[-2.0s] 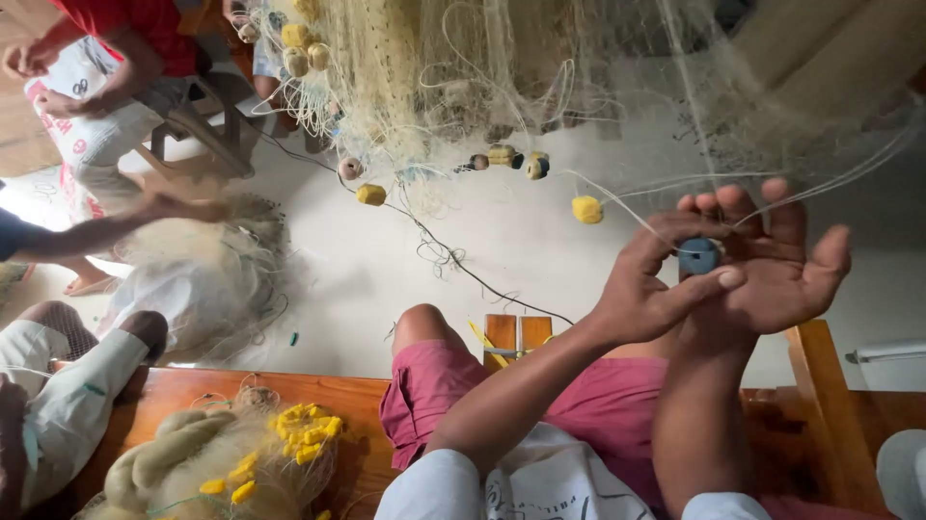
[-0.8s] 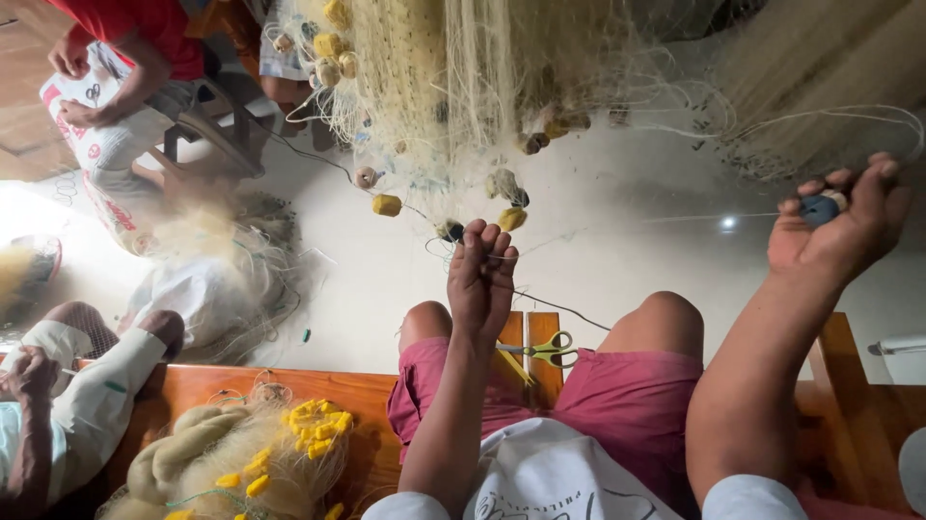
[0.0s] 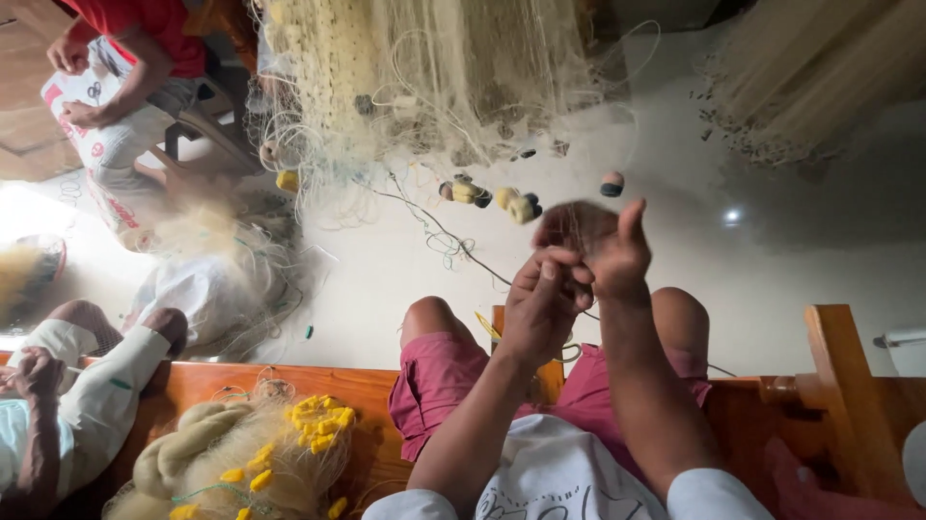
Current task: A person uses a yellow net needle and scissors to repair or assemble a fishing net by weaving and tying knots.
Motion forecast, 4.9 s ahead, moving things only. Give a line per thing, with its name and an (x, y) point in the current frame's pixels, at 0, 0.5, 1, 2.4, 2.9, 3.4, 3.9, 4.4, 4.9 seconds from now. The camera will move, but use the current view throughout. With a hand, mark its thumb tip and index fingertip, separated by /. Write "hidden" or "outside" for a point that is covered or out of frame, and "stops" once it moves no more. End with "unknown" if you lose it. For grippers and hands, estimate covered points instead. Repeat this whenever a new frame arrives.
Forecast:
green-handled scissors: (569, 352) (569, 352) (569, 352) (533, 343) (525, 341) (527, 331) (549, 389) (579, 438) (581, 414)
blue and pink net float: (612, 185) (724, 146) (709, 155) (503, 177) stops
pale nylon fishing net with line: (441, 79) (437, 81) (439, 80) (410, 120) (401, 106) (407, 110) (434, 113) (454, 125) (447, 118)
left hand: (547, 264)/(568, 256) (474, 248)/(493, 236) (486, 257)/(501, 246) (391, 256)/(406, 256) (429, 230)/(417, 235) (428, 230)/(407, 235) (470, 235)/(429, 243) (509, 247)/(464, 253) (482, 255)/(466, 258)
right hand: (642, 198)/(547, 219) (714, 186)/(694, 177) (741, 183)/(714, 172) (549, 349)/(541, 321) (537, 350)/(539, 337) (536, 345)/(537, 328) (562, 403)/(557, 404) (583, 430)/(564, 427) (591, 429)/(571, 411)

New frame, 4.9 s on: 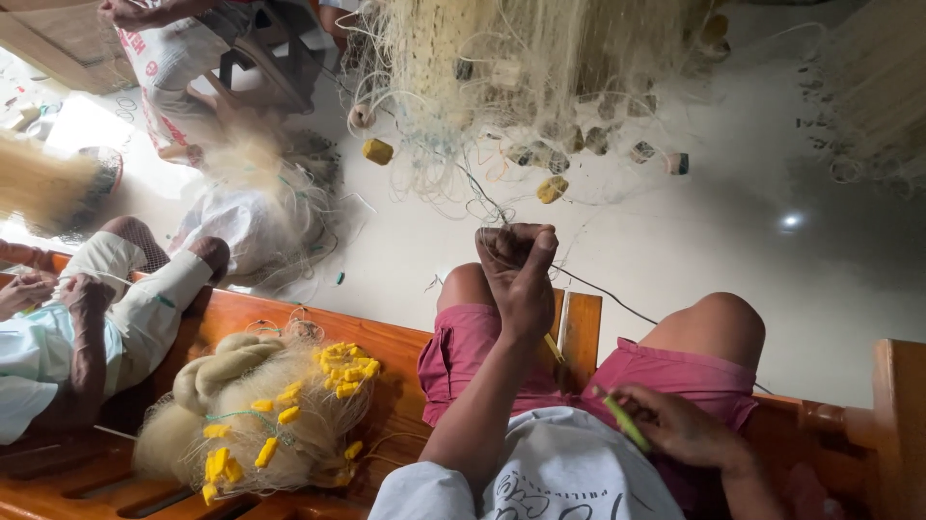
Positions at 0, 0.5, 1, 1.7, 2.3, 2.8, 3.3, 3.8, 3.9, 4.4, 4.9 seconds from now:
green-handled scissors: (619, 415) (623, 346) (552, 326) (542, 324) (617, 305) (637, 290) (593, 298) (571, 302) (572, 302) (580, 321) (580, 321)
yellow net needle: (553, 347) (553, 347) (553, 347) (553, 347) (553, 347) (553, 347) (553, 347) (553, 347) (553, 347) (531, 336) (545, 338)
pale nylon fishing net with line: (535, 79) (478, 69) (450, 75) (498, 89) (533, 81) (538, 75) (523, 80) (481, 75) (473, 75) (456, 69) (498, 61)
left hand: (548, 238)/(529, 238) (536, 220)/(515, 235) (529, 216)/(514, 233) (533, 228)/(520, 251) (557, 239)/(546, 247) (569, 231)/(551, 233) (523, 218)/(508, 210) (528, 239)/(511, 229) (527, 238)/(510, 236) (512, 243)/(492, 237) (522, 242)/(517, 230)
right hand: (623, 429)/(604, 406) (630, 380)/(603, 327) (606, 334)/(573, 288) (613, 340)/(584, 292) (627, 337)/(629, 269) (638, 288)/(654, 237) (607, 316)/(603, 283) (585, 321)/(583, 297) (585, 323)/(583, 296) (539, 334)/(543, 318) (550, 339)/(551, 328)

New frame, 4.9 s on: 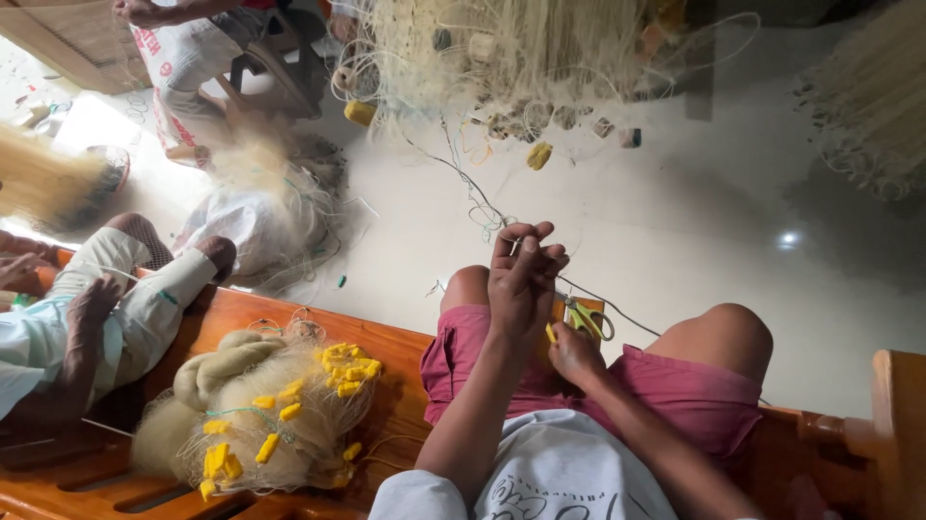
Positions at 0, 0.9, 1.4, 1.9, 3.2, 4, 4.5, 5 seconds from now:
yellow net needle: (553, 335) (642, 251) (769, 239) (853, 221) (693, 275) (817, 275) (835, 280) (808, 265)
pale nylon fishing net with line: (514, 65) (566, 87) (566, 90) (541, 86) (551, 90) (592, 72) (537, 58) (486, 59)
left hand: (531, 243)/(526, 231) (596, 302)/(559, 260) (588, 298)/(556, 268) (577, 296)/(553, 268) (567, 300)/(543, 273) (622, 262)/(627, 234) (601, 228)/(612, 224) (564, 210)/(578, 205)
right hand: (552, 344)/(553, 333) (617, 305)/(618, 278) (694, 288)/(715, 265) (810, 268)/(796, 247) (605, 290)/(604, 287) (733, 262)/(738, 255) (741, 256)/(746, 253) (737, 238)/(743, 234)

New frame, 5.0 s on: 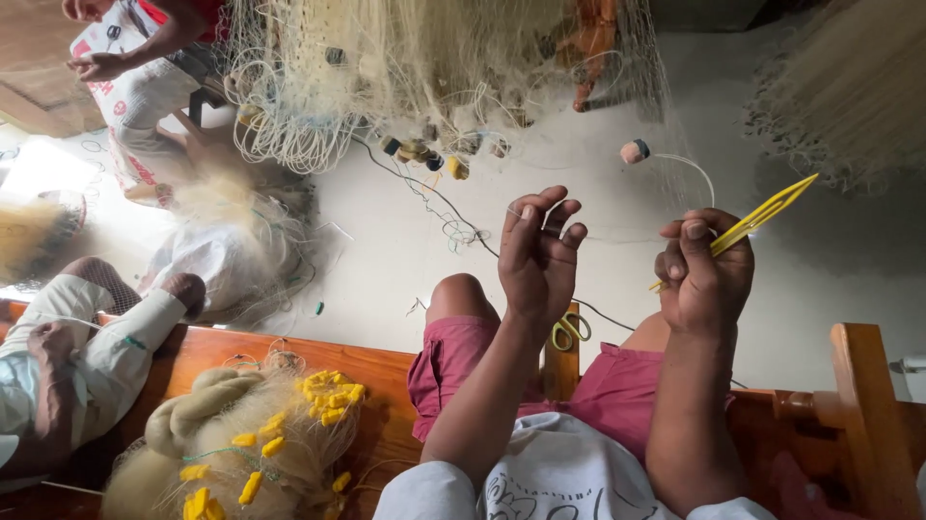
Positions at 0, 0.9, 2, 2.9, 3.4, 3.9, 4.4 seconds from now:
yellow net needle: (735, 233) (649, 225) (629, 221) (602, 217) (564, 214) (561, 320) (591, 276)
pale nylon fishing net with line: (441, 75) (488, 91) (503, 97) (435, 95) (439, 85) (484, 83) (506, 86)
left hand: (528, 212)/(541, 206) (552, 242)/(530, 251) (563, 247)/(535, 254) (538, 248)/(504, 257) (552, 237)/(513, 241) (563, 230)/(529, 239) (560, 235)/(526, 243)
right hand: (689, 224)/(694, 220) (598, 238)/(595, 240) (577, 236)/(574, 238) (606, 230)/(596, 194) (587, 211)/(566, 172) (549, 338)/(545, 343) (596, 288)/(591, 274)

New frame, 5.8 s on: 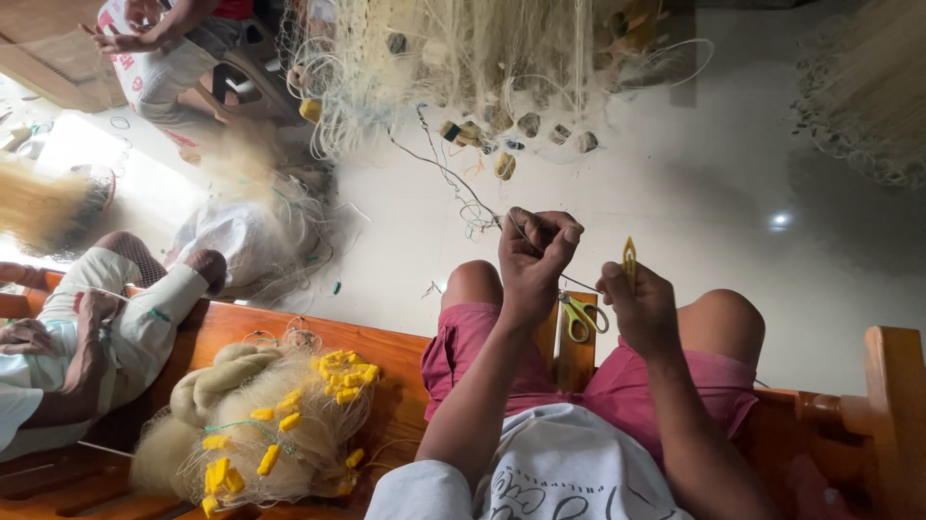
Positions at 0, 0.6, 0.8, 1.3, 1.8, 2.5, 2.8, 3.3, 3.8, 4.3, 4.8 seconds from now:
yellow net needle: (629, 267) (636, 291) (590, 310) (585, 234) (569, 242) (623, 294) (722, 296) (600, 310) (602, 226) (578, 241) (632, 255)
pale nylon fishing net with line: (477, 69) (451, 63) (456, 67) (477, 67) (489, 65) (503, 69) (505, 72) (497, 74) (487, 74) (475, 66) (484, 77)
left hand: (576, 229)/(540, 238) (557, 237)/(527, 239) (574, 254)/(526, 236) (543, 241)/(514, 238) (546, 244)/(553, 244) (571, 247)/(534, 247) (579, 243)/(533, 248) (538, 225)/(517, 241) (522, 233)/(529, 240) (516, 242)/(552, 243) (565, 245)/(534, 251)
right hand: (608, 263)/(600, 290) (614, 298)/(609, 322) (619, 313)/(569, 333) (595, 233)/(594, 233) (579, 255)/(572, 218) (595, 298)/(596, 320) (680, 304)/(650, 299) (591, 356)/(557, 302) (594, 222)/(590, 213) (580, 248)/(564, 260) (608, 272)/(603, 251)

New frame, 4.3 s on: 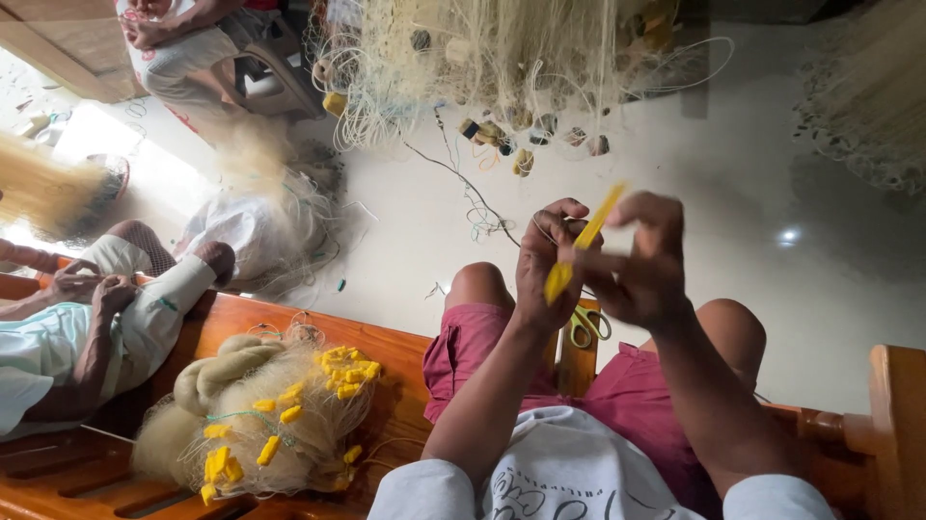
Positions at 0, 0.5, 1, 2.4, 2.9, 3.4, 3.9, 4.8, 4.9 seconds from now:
yellow net needle: (584, 243) (637, 260) (725, 323) (615, 213) (611, 233) (603, 223) (601, 189) (620, 418) (625, 350)
pale nylon fishing net with line: (489, 69) (498, 80) (518, 79) (538, 75) (524, 85) (498, 74) (475, 69) (522, 83) (530, 86)
left hand: (523, 243)/(558, 246) (571, 248)/(541, 253) (565, 247)/(529, 251) (550, 237)/(543, 243) (546, 252)/(538, 260) (529, 233)/(527, 237) (541, 219)/(538, 225) (585, 242)/(550, 231) (574, 245)/(550, 236)
right hand: (586, 250)/(570, 261) (613, 276)/(609, 256) (683, 333)/(655, 306) (615, 202)/(609, 207) (621, 225)/(615, 226) (610, 210)/(609, 212) (617, 176)/(614, 175) (629, 430)/(621, 406) (630, 360)/(629, 350)

